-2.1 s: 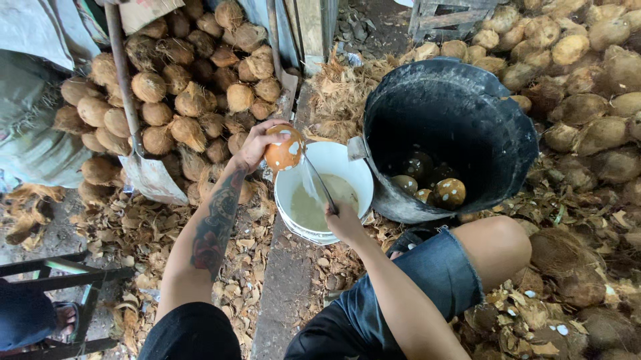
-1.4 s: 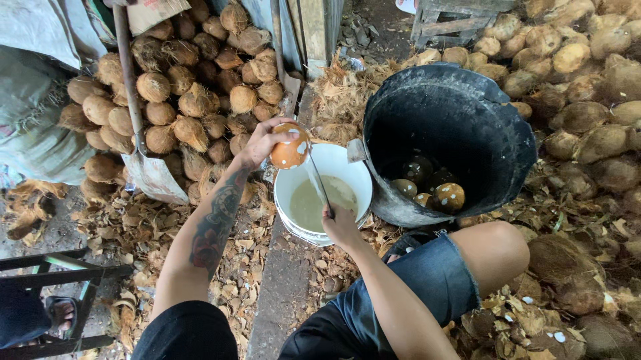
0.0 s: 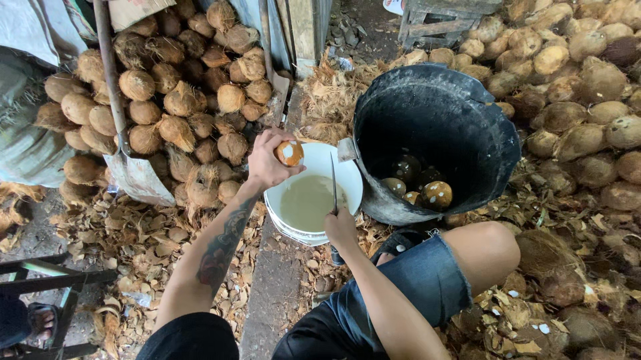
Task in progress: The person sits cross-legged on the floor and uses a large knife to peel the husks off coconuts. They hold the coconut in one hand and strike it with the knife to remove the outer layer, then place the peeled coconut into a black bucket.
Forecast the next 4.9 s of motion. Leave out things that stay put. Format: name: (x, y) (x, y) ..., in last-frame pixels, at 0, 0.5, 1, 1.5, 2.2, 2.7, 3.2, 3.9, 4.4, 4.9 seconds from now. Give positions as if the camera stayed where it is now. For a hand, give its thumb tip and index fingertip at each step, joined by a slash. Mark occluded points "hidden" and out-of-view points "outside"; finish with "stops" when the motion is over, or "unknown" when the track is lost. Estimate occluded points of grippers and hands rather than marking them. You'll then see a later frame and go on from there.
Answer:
peeled orange-brown coconut with white spots: (289, 153) (340, 106) (528, 205) (497, 267) (477, 282) (486, 281) (464, 282) (473, 278) (464, 277) (463, 275)
large curved knife: (334, 185) (404, 164) (535, 286) (480, 309) (501, 343) (528, 347) (462, 323) (472, 323) (514, 321) (538, 302)
left hand: (302, 173)/(293, 144) (332, 81)/(347, 88) (540, 178)/(537, 189) (512, 249)/(503, 262) (492, 265)/(496, 277) (491, 255)/(501, 274) (476, 268)/(471, 282) (476, 261)/(474, 277) (474, 259)/(471, 273) (475, 259)/(469, 269)
right hand: (327, 222)/(328, 223) (377, 200)/(362, 211) (527, 330)/(522, 332) (456, 345)/(467, 344) (472, 352)/(466, 357) outside (452, 359)/(458, 358) (450, 354)/(460, 356) (480, 337)/(498, 342) (515, 310)/(539, 311)

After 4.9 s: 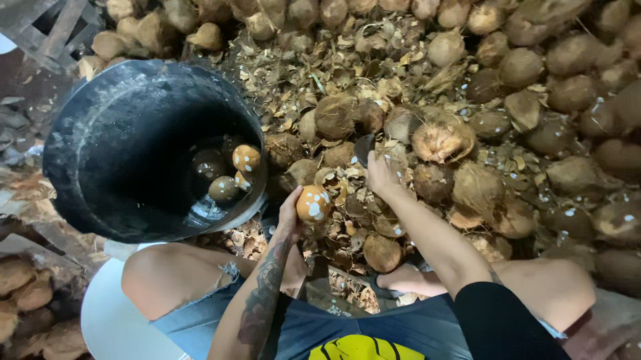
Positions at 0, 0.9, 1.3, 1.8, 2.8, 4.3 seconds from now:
peeled orange-brown coconut with white spots: (314, 204) (208, 152) (213, 163) (220, 174) hidden (221, 169)
left hand: (304, 187)/(312, 193) (165, 137)/(203, 142) (167, 159)/(185, 176) (166, 165)/(187, 178) (240, 128)/(242, 124) (310, 114)/(323, 121)
right hand: (361, 175)/(371, 157) (205, 176)/(196, 132) (217, 184)/(199, 155) (230, 190)/(207, 170) (373, 200)/(373, 195) (384, 211)/(380, 211)

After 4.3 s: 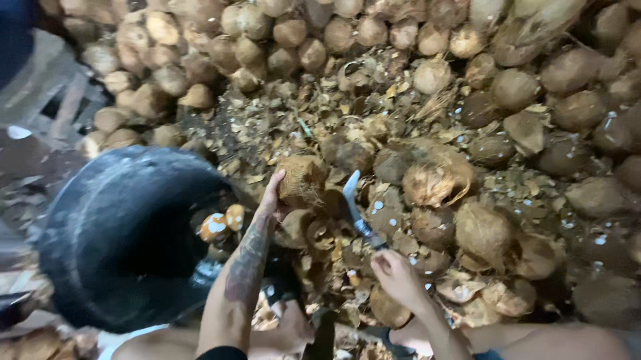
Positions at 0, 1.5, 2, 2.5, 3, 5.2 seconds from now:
hairy brown coconut: (301, 180) (308, 275) (325, 278) (325, 335) (338, 291) (327, 301)
left hand: (284, 173)/(300, 176) (279, 273)/(307, 259) (309, 254)/(332, 249) (327, 294)/(343, 263) (315, 265)/(334, 263) (309, 255)/(329, 250)
right hand: (371, 269)/(368, 268) (335, 294)/(331, 283) (326, 283)/(330, 303) (382, 271)/(363, 312) (366, 280)/(373, 285) (286, 316)/(289, 295)

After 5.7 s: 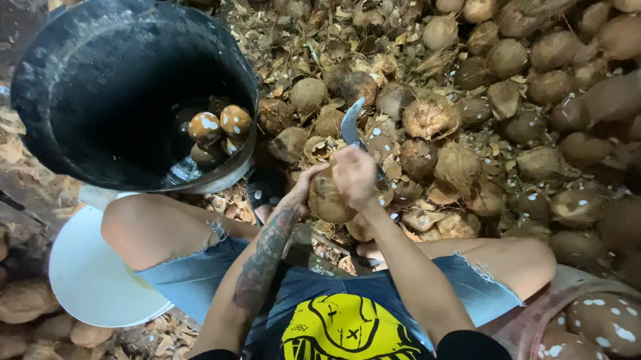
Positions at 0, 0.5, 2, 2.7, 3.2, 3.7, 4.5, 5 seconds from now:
large curved knife: (353, 132) (353, 132) (353, 132) (358, 130) (372, 161) (369, 187) (371, 237) (391, 210)
hairy brown coconut: (330, 195) (308, 172) (309, 179) (304, 166) (293, 172) stops
left hand: (324, 159)/(340, 176) (299, 151)/(327, 155) (285, 166)/(298, 163) (282, 142)/(291, 138) (262, 156)/(284, 152) (272, 167)/(289, 165) (270, 164)/(286, 162) (274, 161)/(289, 158)
right hand: (331, 161)/(332, 169) (498, 128)/(483, 140) (427, 56)/(439, 52) (355, 171)/(371, 159) (364, 185)/(364, 176) (348, 232)/(351, 240) (342, 264)/(342, 269) (350, 252)/(354, 262)

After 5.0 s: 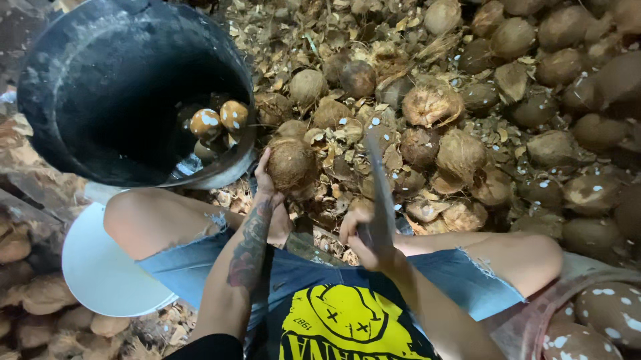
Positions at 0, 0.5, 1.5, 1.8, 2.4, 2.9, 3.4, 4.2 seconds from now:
large curved knife: (380, 195) (354, 184) (351, 238) (345, 187) (330, 188) (335, 217) (349, 181) (330, 190)
left hand: (269, 154)/(286, 151) (269, 151)/(287, 148) (274, 154)/(289, 153) (269, 153)/(290, 150) (279, 153)/(300, 151) (269, 153)/(292, 150) (260, 151)/(287, 146) (274, 148)/(297, 143)
right hand: (344, 239)/(349, 250) (345, 239)/(344, 244) (337, 248)/(340, 245) (348, 232)/(349, 233) (336, 235)/(337, 235) (326, 240)/(331, 242) (343, 231)/(347, 247) (330, 242)/(331, 244)

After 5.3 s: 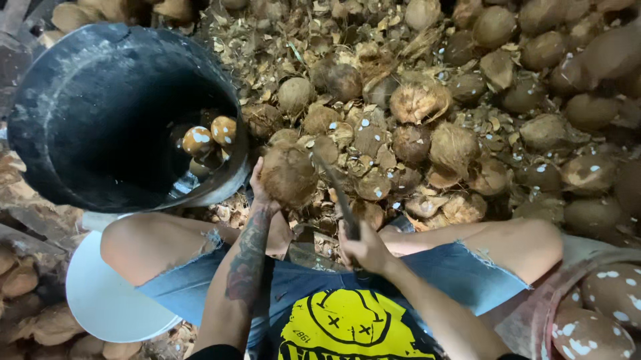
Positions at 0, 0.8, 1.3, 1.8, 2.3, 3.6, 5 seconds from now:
large curved knife: (340, 197) (385, 199) (347, 191) (346, 209) (342, 206) (353, 223) (415, 254)
left hand: (261, 160)/(285, 156) (261, 165)/(285, 159) (267, 156)/(289, 148) (272, 161)/(298, 159) (264, 166)/(287, 159) (264, 165)/(285, 160) (273, 168)/(295, 167)
right hand: (339, 250)/(345, 255) (341, 244)/(349, 249) (344, 249)/(353, 251) (347, 233)/(351, 237) (335, 235)/(341, 239) (341, 220)/(345, 227) (353, 243)/(358, 247)

